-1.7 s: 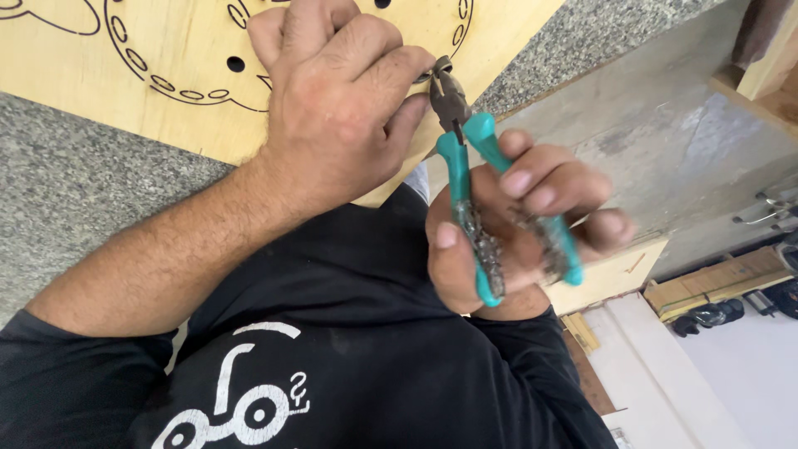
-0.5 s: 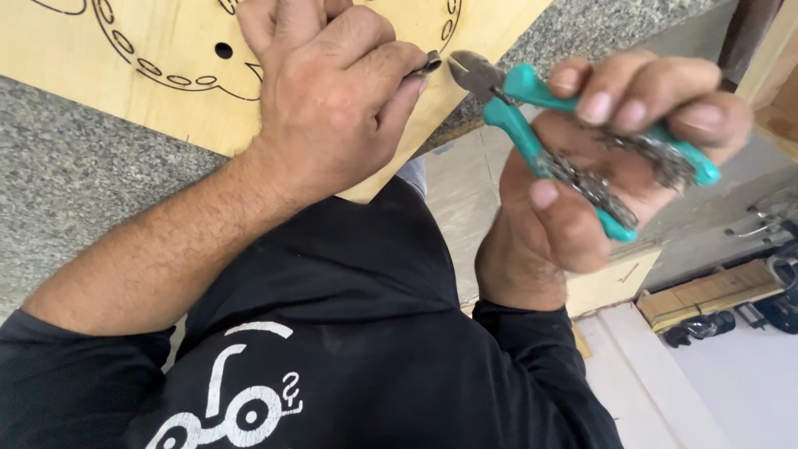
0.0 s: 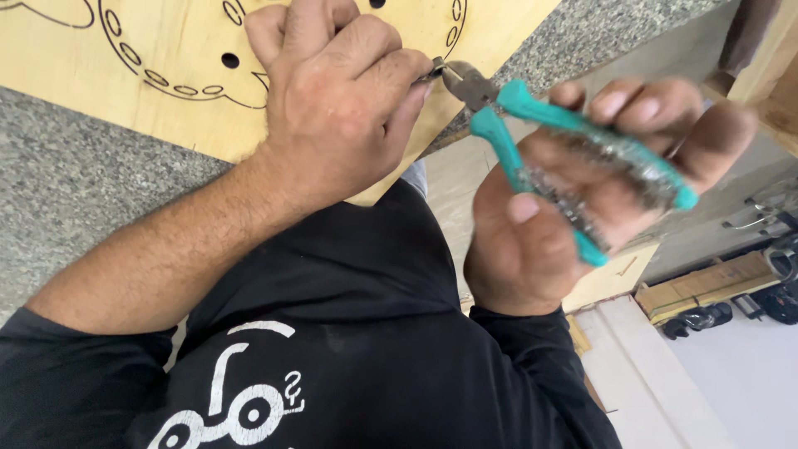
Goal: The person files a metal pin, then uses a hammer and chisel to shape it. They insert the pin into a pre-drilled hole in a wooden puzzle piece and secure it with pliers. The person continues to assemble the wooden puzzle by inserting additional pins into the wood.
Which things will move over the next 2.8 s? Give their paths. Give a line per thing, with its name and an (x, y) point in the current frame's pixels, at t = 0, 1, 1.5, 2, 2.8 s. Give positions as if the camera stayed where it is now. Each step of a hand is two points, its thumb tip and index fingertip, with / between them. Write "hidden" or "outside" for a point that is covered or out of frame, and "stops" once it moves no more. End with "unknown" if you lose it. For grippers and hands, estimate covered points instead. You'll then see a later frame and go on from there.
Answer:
teal-handled cutting pliers: (555, 150) (483, 180) (540, 156) (583, 163) (546, 150)
right hand: (514, 204)/(725, 120) (432, 223)/(532, 255) (510, 216)/(628, 208) (587, 207)/(721, 168) (534, 204)/(628, 182)

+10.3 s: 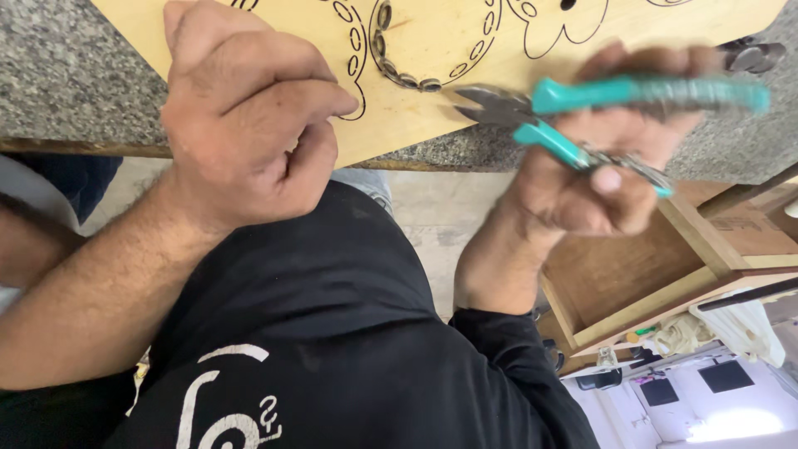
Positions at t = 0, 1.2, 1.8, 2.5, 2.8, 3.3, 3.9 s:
teal-handled cutting pliers: (598, 122) (572, 90) (563, 88) (589, 138) (570, 152) (545, 161) (560, 144)
left hand: (302, 107)/(336, 105) (297, 99)/(331, 91) (297, 101)/(330, 93) (294, 105)/(338, 95) (303, 108)/(345, 98) (322, 125)/(343, 106) (326, 125)/(345, 116)
right hand: (594, 175)/(708, 95) (565, 132)/(698, 25) (560, 122)/(685, 31) (602, 192)/(753, 94) (578, 208)/(733, 123) (537, 208)/(677, 152) (565, 190)/(683, 126)

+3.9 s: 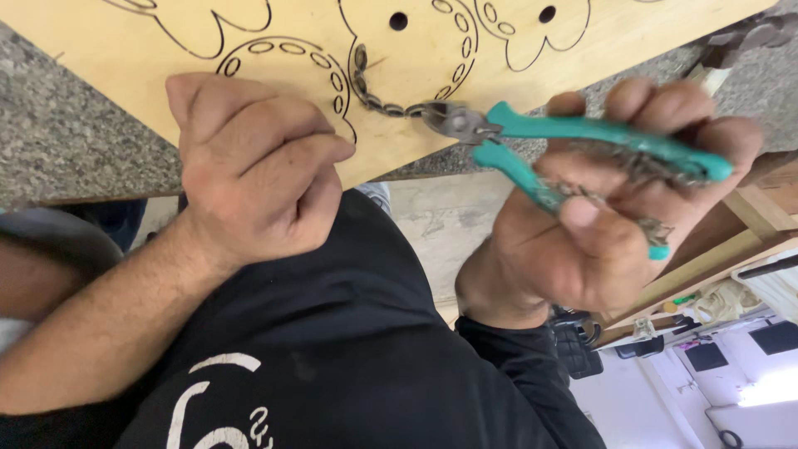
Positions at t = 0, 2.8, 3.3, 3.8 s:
teal-handled cutting pliers: (574, 160) (520, 44) (601, 65) (561, 119)
plywood board with cut patterns: (387, 72) hidden (409, 100) (409, 100)
right hand: (582, 209)/(718, 137) (617, 61)/(574, 68) (681, 131)/outside (601, 176)/(725, 107)

